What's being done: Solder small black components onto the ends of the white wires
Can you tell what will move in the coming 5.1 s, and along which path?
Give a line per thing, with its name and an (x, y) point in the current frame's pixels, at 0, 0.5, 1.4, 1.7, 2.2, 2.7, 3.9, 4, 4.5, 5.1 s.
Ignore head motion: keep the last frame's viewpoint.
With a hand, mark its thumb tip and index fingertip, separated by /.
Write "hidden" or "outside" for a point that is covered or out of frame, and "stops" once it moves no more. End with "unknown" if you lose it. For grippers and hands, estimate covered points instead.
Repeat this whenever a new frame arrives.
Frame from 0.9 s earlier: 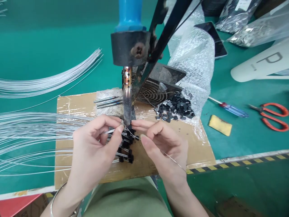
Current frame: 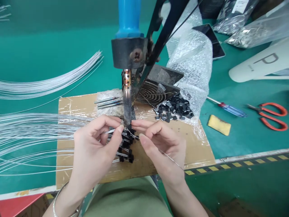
right hand: (139, 134)/(144, 144) (138, 134)/(144, 143) (137, 135)/(143, 143) (137, 135)/(143, 143) (137, 134)/(143, 143) (136, 136)/(141, 144) (135, 135)/(139, 143) stops

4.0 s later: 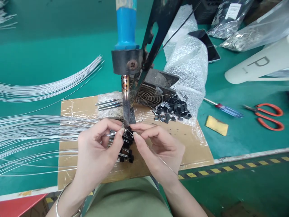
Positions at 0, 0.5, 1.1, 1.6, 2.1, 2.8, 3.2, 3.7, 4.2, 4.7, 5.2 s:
thin solder wire: (154, 151) (154, 151) (153, 152) (169, 146) (191, 143) (191, 143) (194, 144) (166, 155) (153, 170) (154, 168) (148, 168)
pair of white wires: hidden hidden hidden hidden hidden (34, 93) (16, 90) (35, 150) (53, 157) (57, 157) (53, 153)
small black component: hidden hidden hidden hidden hidden (169, 125) (169, 125) (152, 140) (130, 159) (133, 157) (126, 156)
left hand: (122, 132)/(123, 136) (121, 132)/(123, 136) (121, 132)/(122, 137) (118, 134)/(122, 137) (77, 92)/(69, 86) (60, 78)/(59, 80) (45, 72)/(47, 76) (64, 159)/(59, 168) (81, 159)/(80, 164) (78, 159)/(75, 166) (105, 159)/(110, 147)
right hand: (135, 135)/(138, 143) (135, 136)/(138, 142) (134, 137)/(138, 143) (154, 127)/(155, 134) (173, 121)/(176, 128) (173, 121)/(175, 128) (178, 121)/(179, 128) (155, 148)/(147, 156) (127, 163)/(133, 170) (130, 158)/(136, 167) (128, 157)/(129, 166)

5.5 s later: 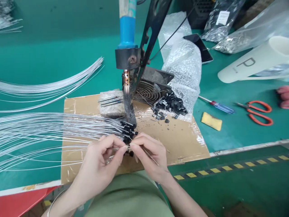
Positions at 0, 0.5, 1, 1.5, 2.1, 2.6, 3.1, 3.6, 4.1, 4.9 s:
thin solder wire: (149, 155) (149, 142) (149, 146) (148, 143) (148, 144) (147, 142) (148, 144) (149, 144) (150, 142) (148, 144)
pair of white wires: (65, 139) (66, 141) (67, 142) (68, 142) (69, 142) stops
small black component: (129, 147) (126, 141) (125, 141) (126, 143) (127, 140) (126, 138) (126, 138) (127, 138) (128, 141) (127, 137)
left hand: (124, 145)/(125, 154) (121, 141)/(120, 147) (123, 142)/(123, 148) (122, 143)/(124, 151) (122, 140)/(124, 147) (121, 138)/(123, 145) (121, 139)/(121, 144) (121, 139)/(122, 144) (121, 143)/(122, 146) (123, 140)/(124, 144)
right hand: (131, 146)/(130, 154) (139, 137)/(129, 140) (128, 142)/(127, 143) (129, 142)/(128, 145) (131, 139)/(128, 142) (135, 136)/(127, 137) (129, 139)/(127, 141) (129, 140)/(128, 141) (130, 141)/(130, 145) (131, 139)/(128, 138)

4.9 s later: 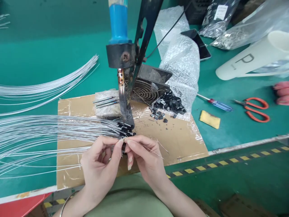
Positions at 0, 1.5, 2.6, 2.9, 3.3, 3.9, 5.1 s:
thin solder wire: (145, 147) (154, 144) (150, 148) (150, 148) (148, 147) (150, 145) (152, 141)
pair of white wires: (62, 149) (63, 150) (65, 147) (65, 147) (64, 143) (67, 137) (65, 134)
small black component: (124, 140) (123, 138) (123, 140) (124, 140) (121, 135) (122, 127) (123, 125)
left hand: (120, 143)/(121, 147) (119, 140)/(119, 142) (120, 143)/(123, 149) (120, 141)/(122, 147) (120, 136)/(121, 141) (118, 129)/(119, 133) (119, 125)/(119, 130)
right hand: (128, 142)/(125, 141) (132, 134)/(130, 136) (126, 137)/(123, 139) (127, 136)/(123, 139) (141, 136)/(137, 126) (134, 134)/(140, 141) (136, 130)/(142, 139)

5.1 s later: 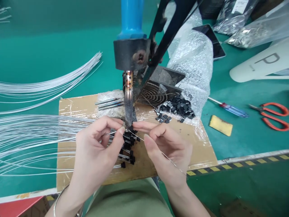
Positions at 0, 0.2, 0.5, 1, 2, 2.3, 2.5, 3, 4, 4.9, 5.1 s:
thin solder wire: (159, 151) (159, 151) (159, 151) (158, 153) (157, 153) (157, 153) (158, 155) (157, 155) (156, 157) stops
pair of white wires: (65, 140) (65, 139) (65, 139) (64, 140) (63, 141) (62, 141) (61, 142) stops
right hand: (141, 136)/(148, 147) (141, 136)/(147, 147) (141, 136)/(146, 147) (140, 137)/(146, 147) (138, 137)/(144, 146) (138, 138)/(144, 147) (139, 138)/(144, 147) (139, 138)/(143, 147) (138, 138)/(141, 147) stops

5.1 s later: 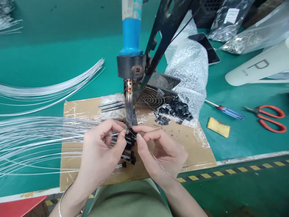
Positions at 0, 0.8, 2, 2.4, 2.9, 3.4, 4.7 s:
thin solder wire: (154, 157) (154, 157) (175, 147) (182, 148) (194, 134) (190, 133) (194, 137)
pair of white wires: (67, 141) (67, 141) (65, 143) (65, 143) (64, 147) hidden hidden
pair of white wires: hidden hidden hidden hidden hidden (51, 98) (31, 109)
small black component: (128, 132) (128, 132) (126, 135) (126, 137) (125, 140) hidden hidden
left hand: (124, 133)/(125, 138) (123, 134)/(126, 139) (121, 137)/(122, 141) (122, 138)/(123, 142) (120, 141)/(125, 143) (78, 90)/(76, 91) (52, 101)/(49, 105)
right hand: (137, 138)/(140, 146) (136, 139)/(138, 145) (161, 127)/(161, 134) (166, 126)/(168, 135) (213, 129)/(183, 124) (203, 125)/(177, 126) (212, 130)/(179, 130)

